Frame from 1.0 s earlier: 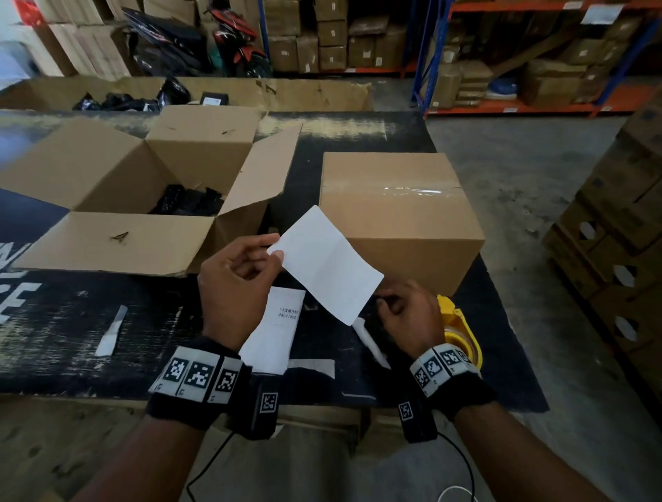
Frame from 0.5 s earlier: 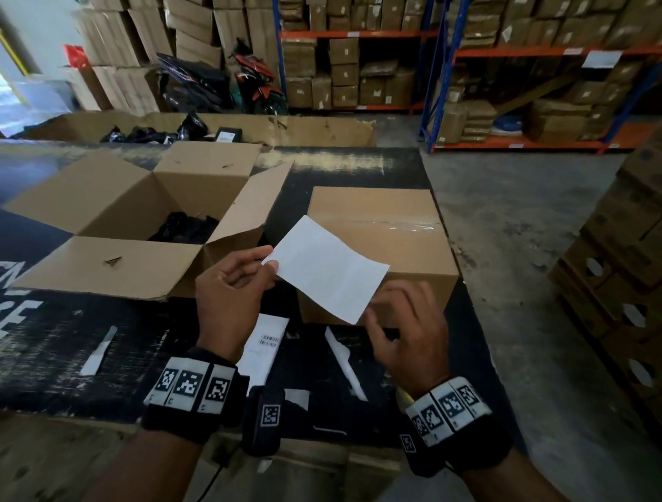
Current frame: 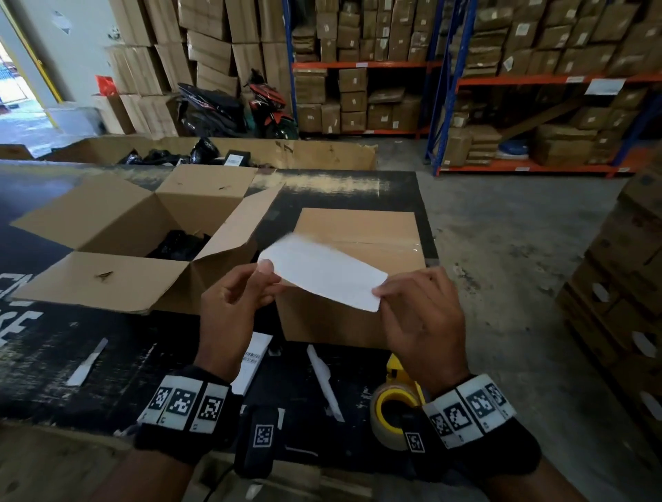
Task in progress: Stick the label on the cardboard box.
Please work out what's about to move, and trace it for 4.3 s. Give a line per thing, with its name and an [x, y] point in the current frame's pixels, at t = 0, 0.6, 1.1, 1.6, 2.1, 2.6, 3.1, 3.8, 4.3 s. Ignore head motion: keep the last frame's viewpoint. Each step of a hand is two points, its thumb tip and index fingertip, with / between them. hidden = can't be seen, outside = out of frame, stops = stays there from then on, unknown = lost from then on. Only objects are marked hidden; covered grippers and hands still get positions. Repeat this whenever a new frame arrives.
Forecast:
white shipping label: [323, 272] [372, 226] [351, 220] [352, 248] [356, 259] [354, 263] stops
left hand: [263, 261]/[277, 267] [322, 229]/[327, 208] [306, 216]/[307, 214] [315, 237]/[309, 242] [320, 255]/[315, 252] [319, 257]/[311, 251] [322, 260]/[311, 251] [338, 281]/[343, 254] [308, 275]/[311, 247]
right hand: [385, 300]/[381, 296] [415, 244]/[430, 245] [392, 222]/[397, 218] [386, 239]/[391, 240] [390, 253]/[395, 251] [388, 256]/[394, 255] [386, 260]/[390, 258] [347, 281]/[355, 253] [378, 281]/[395, 253]

